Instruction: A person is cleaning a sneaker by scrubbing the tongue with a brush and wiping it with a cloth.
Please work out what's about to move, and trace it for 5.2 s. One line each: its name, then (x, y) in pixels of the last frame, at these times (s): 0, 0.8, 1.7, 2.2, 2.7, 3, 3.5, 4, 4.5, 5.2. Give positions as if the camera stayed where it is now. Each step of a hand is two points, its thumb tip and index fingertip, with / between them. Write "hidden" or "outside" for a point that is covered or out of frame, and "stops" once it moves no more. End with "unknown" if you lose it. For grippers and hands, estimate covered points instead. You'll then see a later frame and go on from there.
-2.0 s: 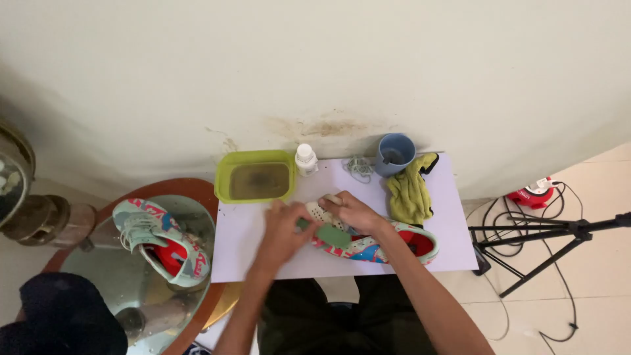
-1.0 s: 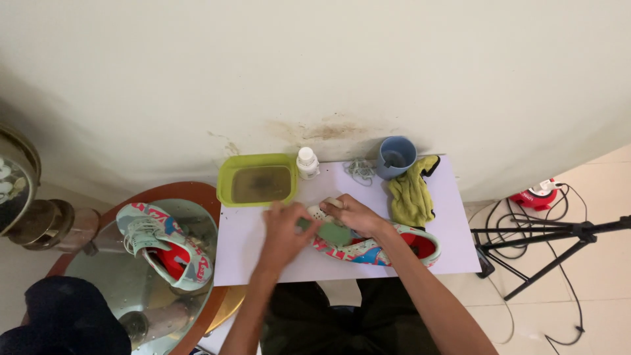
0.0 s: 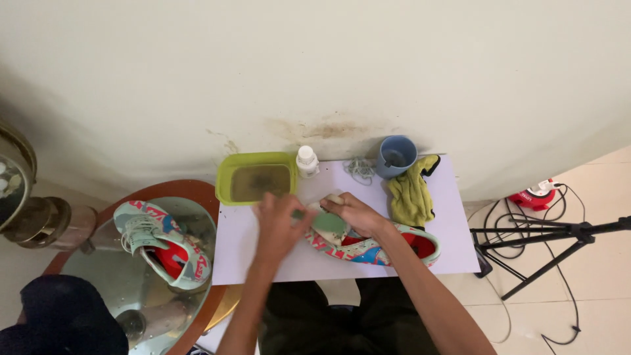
green scrubbing brush: (314, 219) (328, 227) (330, 216) (319, 218) (321, 209) (318, 205) (328, 215) (315, 201) (321, 214) (317, 213)
unlaced mint, pink and blue sneaker: (373, 248) (389, 240) (380, 244) (370, 259) (360, 257) (356, 258) (356, 261) (353, 261) (354, 261) (349, 261)
left hand: (315, 212)/(302, 212) (326, 230)/(318, 231) (329, 222)/(330, 227) (317, 222)/(317, 229) (319, 209)/(312, 221) (323, 207)/(306, 221) (329, 214)/(308, 226) (315, 197)/(302, 213) (321, 209)/(308, 219) (316, 208)/(306, 217)
right hand: (314, 198)/(321, 215) (339, 178)/(371, 197) (355, 197)/(353, 196) (348, 196)/(344, 206) (347, 183)/(339, 197) (347, 186)/(338, 196) (347, 185)/(339, 196) (343, 187)/(336, 199) stops

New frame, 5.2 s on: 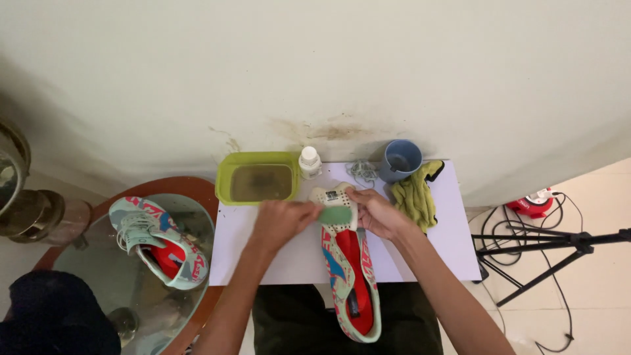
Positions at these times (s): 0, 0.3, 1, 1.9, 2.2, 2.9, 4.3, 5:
green scrubbing brush: (319, 215) (326, 218) (329, 223) (246, 179) (258, 177) (259, 173) (342, 207) (345, 212)
unlaced mint, pink and blue sneaker: (350, 264) (353, 263) (349, 263) (346, 263) (341, 258) (338, 253) (345, 257) (345, 257)
left hand: (319, 210)/(308, 218) (325, 211)/(312, 222) (328, 216)/(318, 223) (243, 179)/(240, 182) (251, 176)/(255, 174) (254, 170)/(249, 171) (345, 217)/(337, 214) (347, 223)/(338, 220)
right hand: (344, 186)/(335, 199) (346, 187)/(338, 197) (342, 185)/(335, 196) (341, 196)/(331, 199) (341, 192)/(332, 195) (339, 192)/(330, 188) (355, 187)/(347, 189) (354, 184)/(349, 190)

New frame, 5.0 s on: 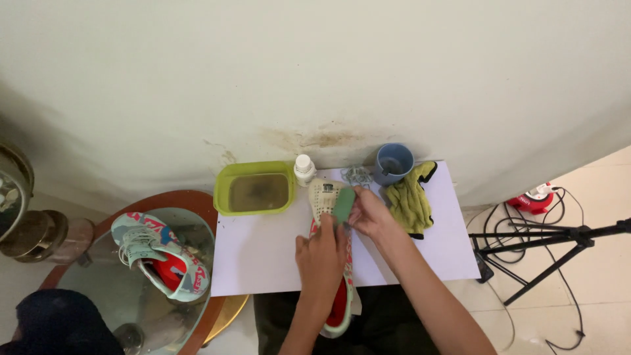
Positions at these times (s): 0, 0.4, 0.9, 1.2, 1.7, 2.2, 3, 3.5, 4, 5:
green scrubbing brush: (339, 217) (338, 202) (339, 201) (335, 217) (335, 215) (334, 215) (338, 210) (340, 198) stops
left hand: (342, 228)/(333, 225) (341, 213)/(333, 208) (341, 210)/(333, 207) (336, 225)/(329, 227) (336, 224)/(330, 224) (335, 224)/(329, 225) (338, 220)/(332, 222) (341, 207)/(333, 201) (338, 208)/(330, 208) (341, 205)/(331, 207)
right hand: (349, 189)/(345, 195) (348, 188)/(347, 194) (348, 184)/(345, 189) (345, 185)/(346, 191) (347, 183)/(347, 191) (346, 182)/(336, 185) (353, 179)/(346, 186) (354, 179)/(338, 174) (344, 199)/(336, 184) (346, 208)/(330, 182)

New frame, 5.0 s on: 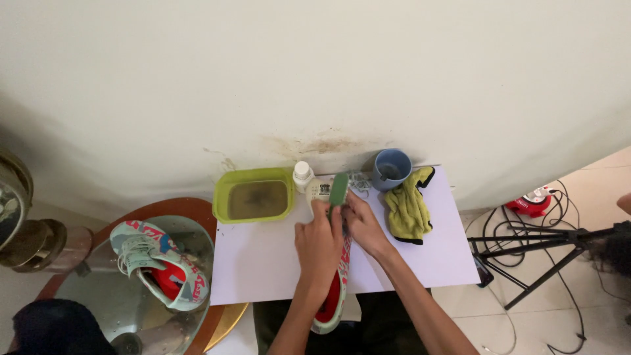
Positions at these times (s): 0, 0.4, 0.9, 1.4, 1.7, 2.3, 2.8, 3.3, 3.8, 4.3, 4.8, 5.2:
green scrubbing brush: (335, 202) (331, 204) (328, 182) (337, 185) (339, 206) (338, 209) (337, 211) (308, 210) (320, 193) (335, 213) (321, 221) (308, 224)
left hand: (340, 212)/(330, 214) (333, 211)/(325, 213) (328, 188)/(323, 190) (339, 189)/(332, 193) (341, 217)/(333, 219) (340, 217)/(333, 219) (337, 216)/(328, 218) (307, 215)/(303, 215) (317, 194)/(315, 194) (334, 219)/(329, 223) (330, 226)/(317, 227) (309, 228)/(296, 224)
right hand: (345, 214)/(329, 189) (344, 207)/(330, 175) (345, 212)/(326, 192) (347, 210)/(331, 195) (345, 211)/(325, 190) (348, 209)/(339, 204) (347, 210)/(333, 198) (340, 202)/(334, 191) (343, 194)/(335, 200) (354, 189)/(345, 196) (343, 192)/(338, 204) (329, 198)/(325, 211)

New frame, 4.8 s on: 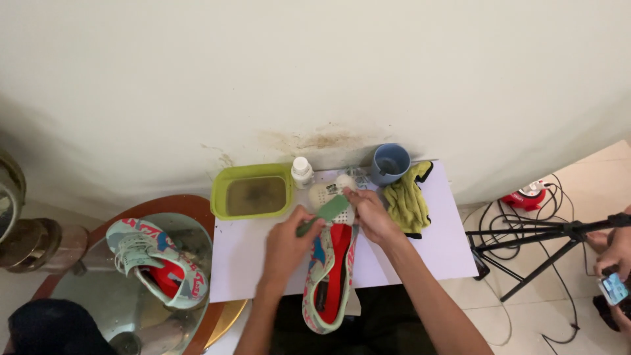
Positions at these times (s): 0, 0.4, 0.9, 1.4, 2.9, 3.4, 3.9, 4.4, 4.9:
green scrubbing brush: (319, 216) (306, 219) (306, 221) (292, 224) (329, 217) (330, 222) (323, 222) (325, 233) (323, 215)
left hand: (328, 221)/(315, 222) (307, 223)/(294, 219) (309, 226)/(297, 225) (294, 227)/(284, 227) (339, 216)/(335, 218) (339, 222)/(336, 221) (331, 223)/(333, 219) (328, 231)/(335, 225) (331, 218)/(334, 214)
right hand: (341, 187)/(336, 199) (326, 193)/(323, 206) (324, 193)/(319, 205) (323, 195)/(318, 210) (344, 192)/(341, 218) (345, 187)/(346, 214) (339, 185)/(339, 209) (316, 200)/(320, 180) (324, 200)/(316, 196)

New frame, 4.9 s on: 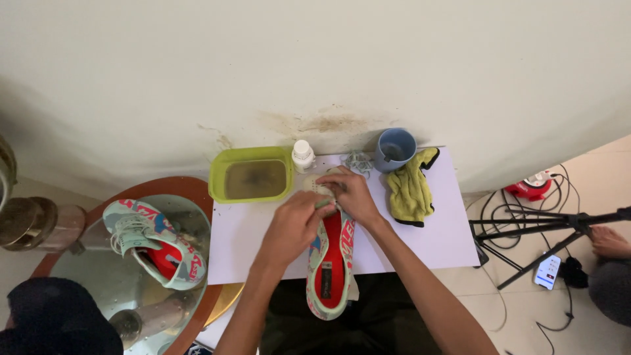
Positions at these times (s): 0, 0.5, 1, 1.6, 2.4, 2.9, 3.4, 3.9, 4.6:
green scrubbing brush: (323, 202) (327, 197) (324, 192) (283, 200) (295, 229) (303, 237) (316, 235) (333, 240) (326, 207)
left hand: (332, 206)/(335, 201) (333, 194)/(326, 199) (333, 177)/(322, 188) (276, 202)/(278, 198) (288, 232)/(292, 227) (297, 237)/(299, 237) (314, 241)/(318, 232) (336, 248)/(340, 240) (329, 203)/(324, 203)
right hand: (325, 186)/(316, 182) (328, 187)/(320, 191) (331, 189)/(326, 193) (331, 208)/(346, 140) (331, 214)/(300, 191) (334, 211)/(303, 197) (332, 215)/(310, 188) (333, 213)/(311, 186) (329, 201)/(305, 180)

